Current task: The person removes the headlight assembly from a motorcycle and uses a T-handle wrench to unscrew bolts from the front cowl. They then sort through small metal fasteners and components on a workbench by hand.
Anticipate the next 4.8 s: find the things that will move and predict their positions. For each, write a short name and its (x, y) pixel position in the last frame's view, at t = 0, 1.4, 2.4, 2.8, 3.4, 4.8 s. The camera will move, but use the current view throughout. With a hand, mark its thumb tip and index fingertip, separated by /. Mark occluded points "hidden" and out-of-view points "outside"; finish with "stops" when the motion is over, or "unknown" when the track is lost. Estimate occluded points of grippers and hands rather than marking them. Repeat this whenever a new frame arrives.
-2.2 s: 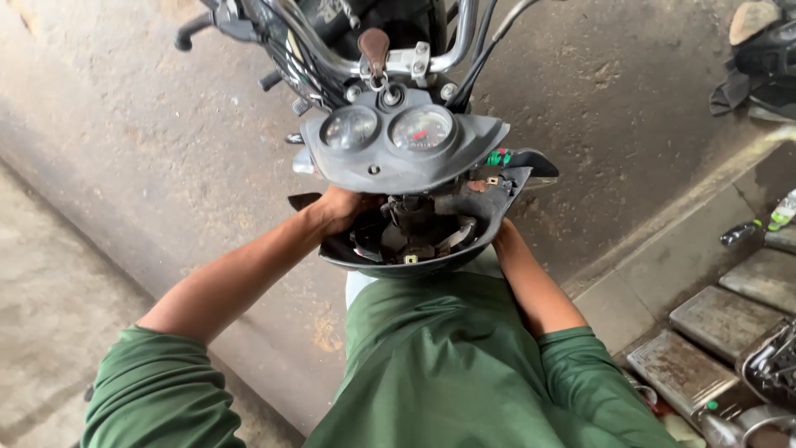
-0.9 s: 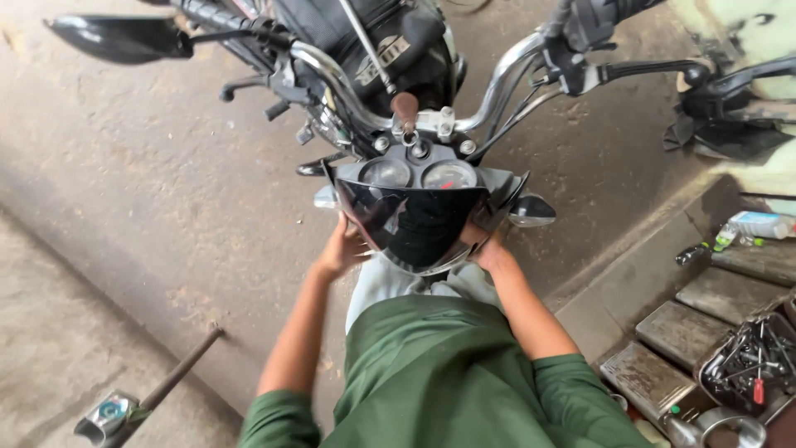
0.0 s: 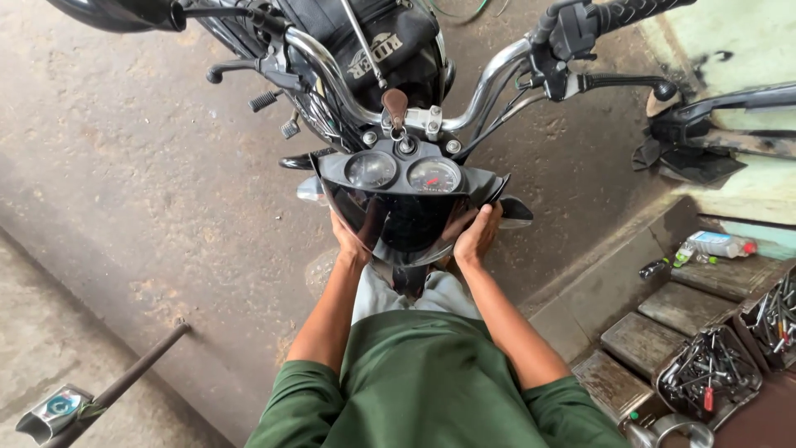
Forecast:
black headlight cowl with visor: (410, 224) (407, 218) (404, 214) (403, 220) (425, 214) (433, 237)
left hand: (363, 207)/(349, 190) (321, 160)/(336, 163) (315, 154)/(329, 160) (370, 247)/(347, 232) (455, 269)/(383, 245) (465, 159)/(412, 200)
right hand: (488, 207)/(492, 195) (498, 181)/(494, 175) (378, 263)/(388, 235) (385, 258)/(386, 229) (404, 246)/(394, 222) (650, 232)/(611, 215)

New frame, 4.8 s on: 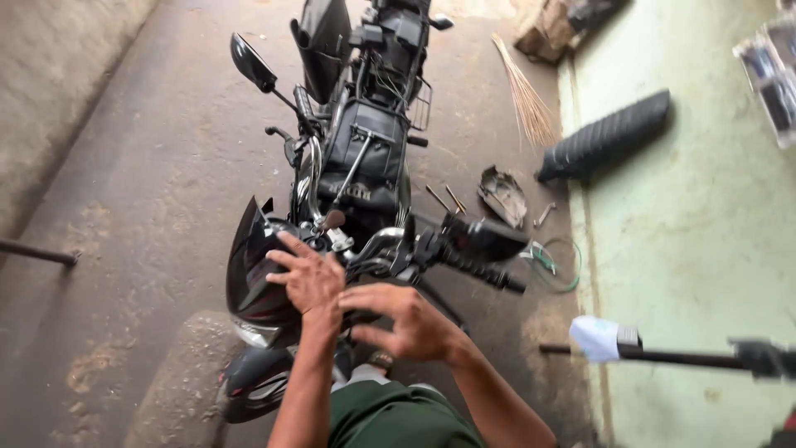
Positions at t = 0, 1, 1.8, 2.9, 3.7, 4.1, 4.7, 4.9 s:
black headlight cowl with visor: (267, 274) (267, 248) (267, 223) (263, 219) (263, 216) (261, 217) (271, 216) (271, 218)
small metal screw: hidden hidden (378, 131) (304, 211) (310, 211) hidden hidden hidden
left hand: (336, 253)/(279, 236) (275, 254)/(267, 256) (282, 239)/(266, 234) (319, 211)/(307, 214) (316, 210)/(308, 213) (312, 222)/(300, 218) (289, 235)/(272, 222) (291, 236)/(278, 228)
right hand: (355, 336)/(345, 305) (406, 140)/(402, 138) (380, 131)/(376, 131) (302, 206)/(299, 211) (309, 205)/(305, 211) (353, 155)/(347, 153) (379, 131)/(371, 125) (380, 124)/(370, 121)

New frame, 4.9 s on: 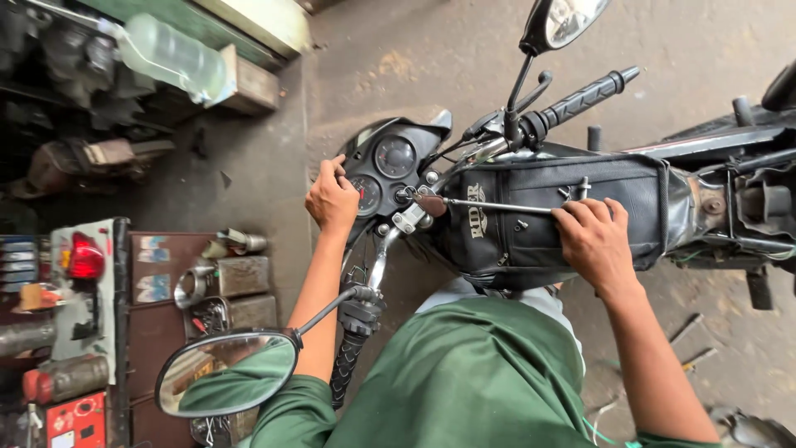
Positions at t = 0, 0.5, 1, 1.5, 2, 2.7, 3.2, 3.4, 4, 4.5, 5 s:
metal T-handle wrench: (520, 208) (509, 195) (423, 209) (401, 180) (389, 183) (387, 181) (392, 173) (392, 183) (393, 173) (390, 180) (390, 180)
right hand: (560, 225)/(556, 209) (552, 213)/(553, 211) (445, 225)/(441, 207) (421, 203)/(423, 190) (411, 204)/(408, 200) (390, 195)/(392, 185) (422, 184)/(413, 168) (432, 209)/(412, 179) (414, 176)/(415, 160) (402, 187)/(423, 202) (399, 201)/(424, 201)

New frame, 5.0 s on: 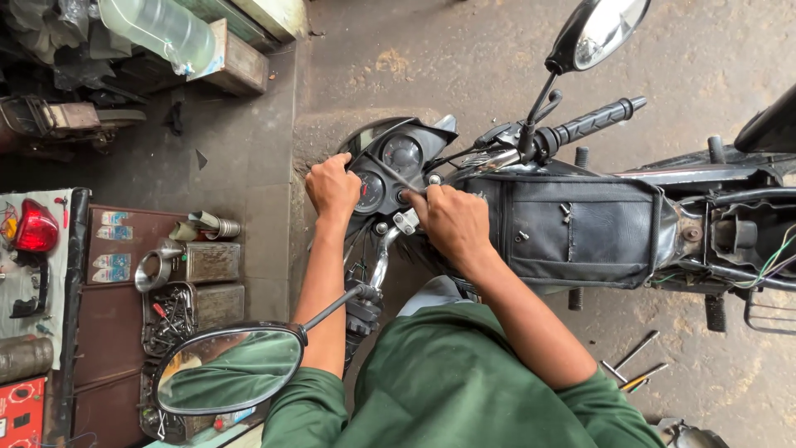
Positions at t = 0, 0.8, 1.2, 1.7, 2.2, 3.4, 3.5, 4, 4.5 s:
metal T-handle wrench: (397, 178) (396, 186) (398, 196) (406, 195) (410, 185) (406, 193) (406, 194) (398, 187) (412, 194)
right hand: (409, 200)/(433, 202) (407, 209)/(432, 217) (431, 212)/(425, 180) (411, 214)/(437, 225) (430, 200)/(433, 175) (411, 205)/(434, 210) (407, 209)/(430, 216) (411, 197)/(403, 219) (431, 219)/(434, 227)

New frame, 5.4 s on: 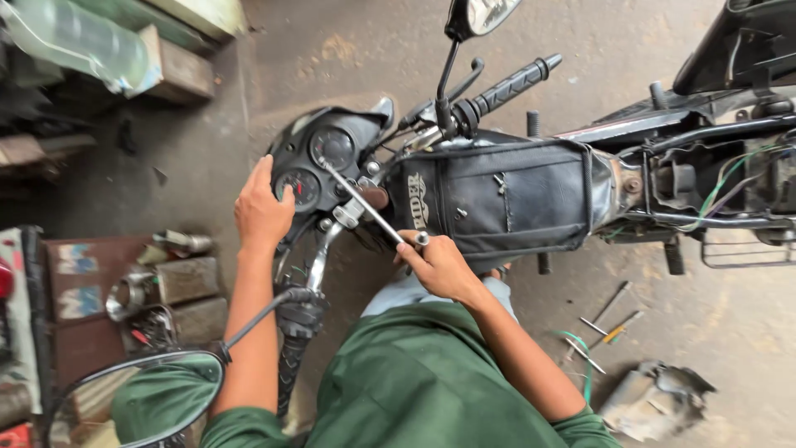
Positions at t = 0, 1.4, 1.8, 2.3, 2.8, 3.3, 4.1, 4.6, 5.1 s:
black headlight cowl with visor: (284, 139) (279, 146) (279, 146) (279, 146) (279, 146) (279, 146) (279, 146) (279, 146) (281, 190)
metal T-handle wrench: (371, 212) (485, 182) (465, 175) stops
small bolt with washer: hidden (452, 207) (450, 210) (454, 211) (461, 215) (417, 255) (361, 278) (334, 244) (337, 250)
left hand: (283, 184)/(266, 159) (450, 216)/(444, 207) (451, 214)/(449, 213) (450, 215)/(453, 212) (461, 218)/(456, 211) (417, 261)/(415, 253) (353, 292)/(363, 288) (315, 220)/(305, 212) (292, 223)/(256, 233)
right hand: (401, 246)/(395, 248) (517, 208)/(545, 217) (457, 215)/(451, 205) (460, 209)/(457, 203) (469, 215)/(466, 208) (426, 259)/(415, 251) (363, 285)/(366, 276) (337, 247)/(335, 241) (340, 250)/(337, 246)

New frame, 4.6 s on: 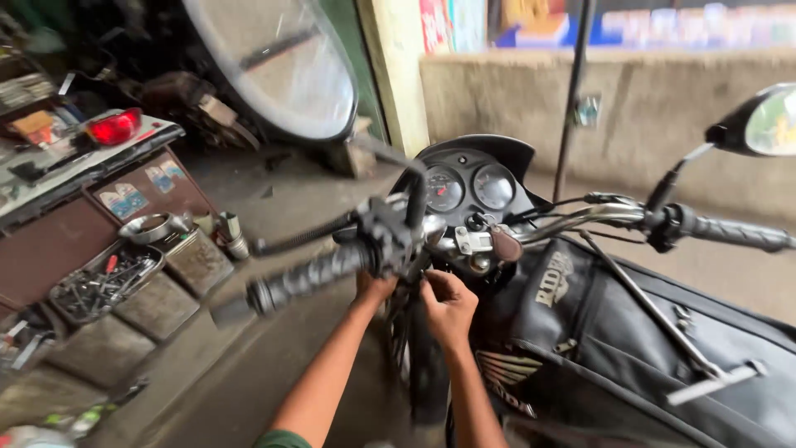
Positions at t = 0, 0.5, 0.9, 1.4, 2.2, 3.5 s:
black headlight cowl with visor: (460, 159) (419, 197) (425, 194) (419, 184) (421, 181) (418, 193)
small bolt with washer: (424, 274) (420, 284) (394, 248) hidden hidden hidden
left hand: (395, 266)/(395, 252) (394, 233)/(369, 203) (383, 239)/(374, 206) (384, 239)/(372, 205) (386, 235)/(375, 201) (383, 239)/(372, 208)
right hand: (425, 280)/(428, 273) (423, 287)/(424, 279) (396, 253)/(399, 248) (392, 238)/(391, 231) (393, 234)/(393, 227) (389, 252)/(391, 230)

